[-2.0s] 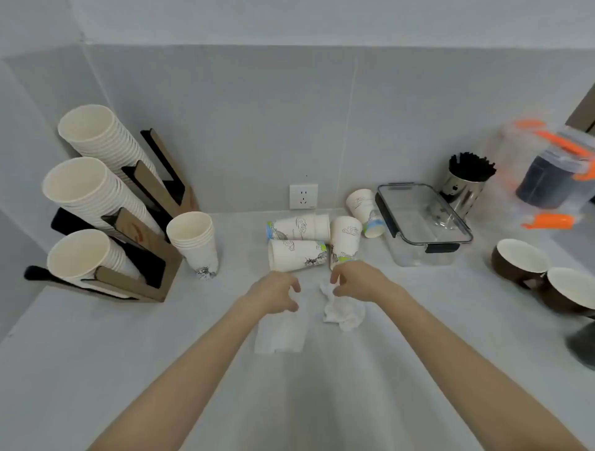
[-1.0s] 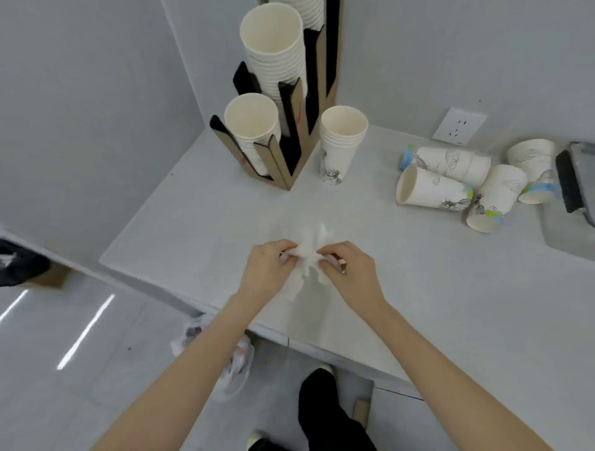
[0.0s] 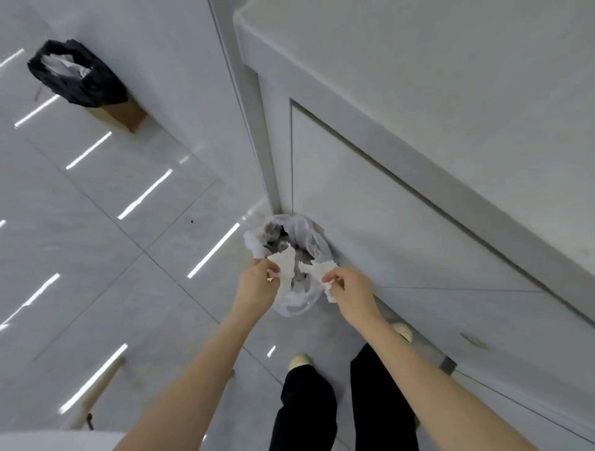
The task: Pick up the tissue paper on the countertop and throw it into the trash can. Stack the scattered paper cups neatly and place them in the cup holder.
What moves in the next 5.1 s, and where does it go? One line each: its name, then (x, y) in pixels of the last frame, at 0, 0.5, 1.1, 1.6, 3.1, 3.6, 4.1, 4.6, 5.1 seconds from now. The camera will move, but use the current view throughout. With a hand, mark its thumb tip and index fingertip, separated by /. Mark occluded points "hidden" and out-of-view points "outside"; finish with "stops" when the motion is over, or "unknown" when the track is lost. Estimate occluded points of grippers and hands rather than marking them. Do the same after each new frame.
flat white tissue: (284, 266) (291, 264) (329, 306) hidden hidden hidden hidden hidden hidden
crumpled white tissue: (321, 274) (323, 254) (375, 284) hidden hidden hidden hidden hidden hidden
left hand: (273, 278)/(278, 272) (286, 279)/(281, 255) (362, 208)/(366, 188) unknown
right hand: (339, 283)/(323, 283) (321, 278)/(309, 258) (384, 226)/(368, 194) unknown

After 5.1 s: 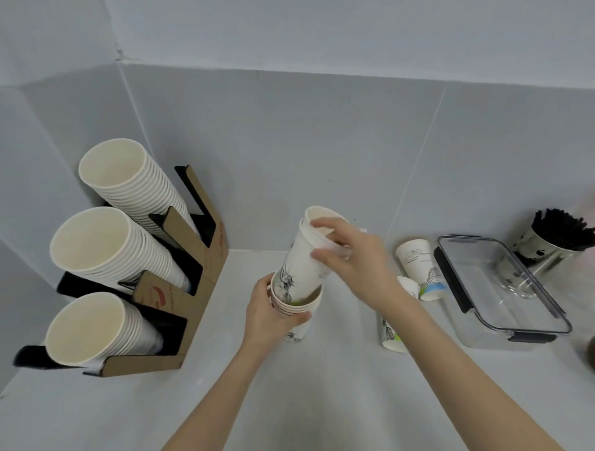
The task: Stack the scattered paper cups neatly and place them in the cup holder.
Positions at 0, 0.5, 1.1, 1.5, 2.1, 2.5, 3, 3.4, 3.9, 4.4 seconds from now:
stack of printed paper cups: (296, 307) (296, 295) (344, 289) (345, 289) (346, 287) (347, 285) (346, 284) (344, 286) (343, 300) (333, 293)
nested pair of printed paper cups: (308, 256) (296, 280) hidden hidden hidden hidden hidden hidden hidden hidden
printed paper cup: (398, 316) (398, 316) (398, 312) (411, 233) (347, 274) hidden hidden hidden hidden hidden
printed paper cup: (420, 269) (420, 269) (420, 269) (420, 269) (420, 269) (419, 260) (415, 266) (404, 267) (352, 257) (333, 264)
left hand: (313, 318)/(281, 276) (312, 314)/(283, 275) (358, 310)/(330, 267) (360, 311)/(331, 268) (361, 309)/(330, 266) (359, 311)/(334, 267) (357, 309)/(333, 266) (358, 311)/(331, 267) (365, 315)/(335, 272) (350, 309)/(317, 263)
right hand: (312, 251)/(307, 224) (296, 297)/(288, 289) (382, 307)/(418, 288) (395, 242)/(452, 186) (376, 282)/(369, 258) (408, 278)/(430, 257) (410, 284)/(430, 258) (400, 282)/(419, 230) (357, 292)/(376, 234) (362, 263)/(353, 247)

